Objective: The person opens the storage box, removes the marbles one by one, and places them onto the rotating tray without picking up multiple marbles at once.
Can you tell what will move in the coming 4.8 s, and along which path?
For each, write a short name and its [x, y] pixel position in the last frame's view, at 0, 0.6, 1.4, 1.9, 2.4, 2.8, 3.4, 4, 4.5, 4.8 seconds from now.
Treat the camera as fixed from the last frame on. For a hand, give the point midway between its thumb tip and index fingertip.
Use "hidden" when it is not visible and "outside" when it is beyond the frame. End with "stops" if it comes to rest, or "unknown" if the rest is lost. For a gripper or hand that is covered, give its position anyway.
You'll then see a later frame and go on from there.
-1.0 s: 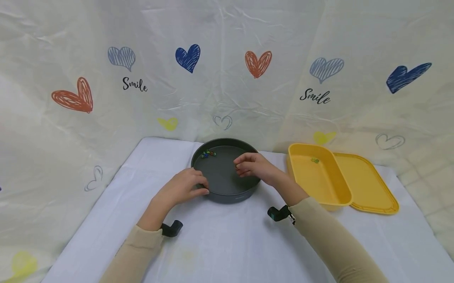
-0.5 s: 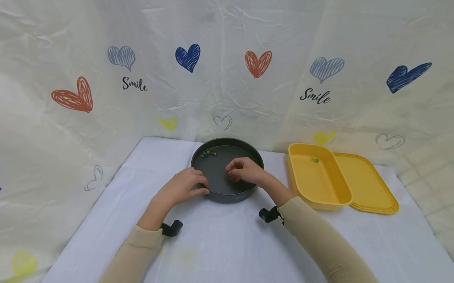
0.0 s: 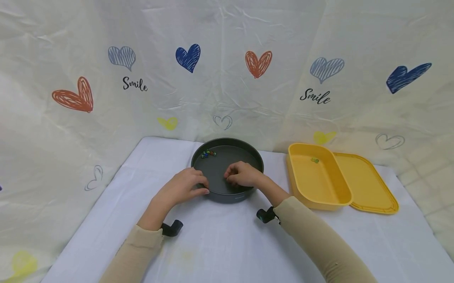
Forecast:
yellow-green glass marble: [313, 160] [313, 160] hidden hidden hidden hidden hidden [289, 150] [273, 154] [266, 157]
right hand: [233, 179] [235, 175] [286, 151] [307, 151] [315, 157] [313, 161] [309, 155] [297, 149] [280, 153] [273, 155]

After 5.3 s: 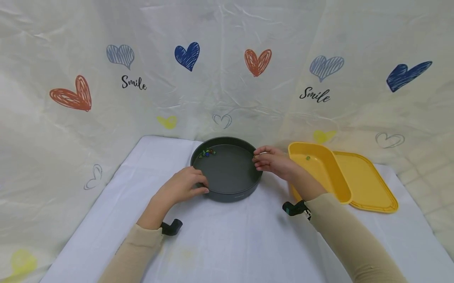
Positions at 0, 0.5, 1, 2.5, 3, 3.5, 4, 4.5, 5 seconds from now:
right hand: [262, 156] [251, 158] [243, 160] [237, 172] [252, 159] [285, 147] [307, 144] [311, 154] [310, 160]

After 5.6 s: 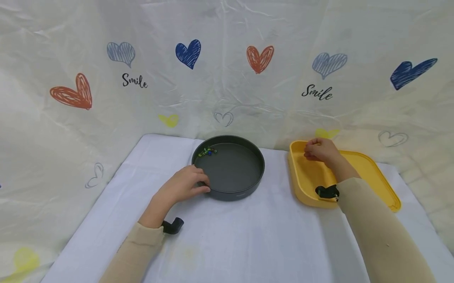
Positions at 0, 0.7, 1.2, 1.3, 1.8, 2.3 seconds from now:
green glass marble: hidden [286, 141] [273, 147] [271, 148] [257, 155] hidden
right hand: [312, 147] [293, 140] [279, 144] [277, 145] [263, 152] unknown

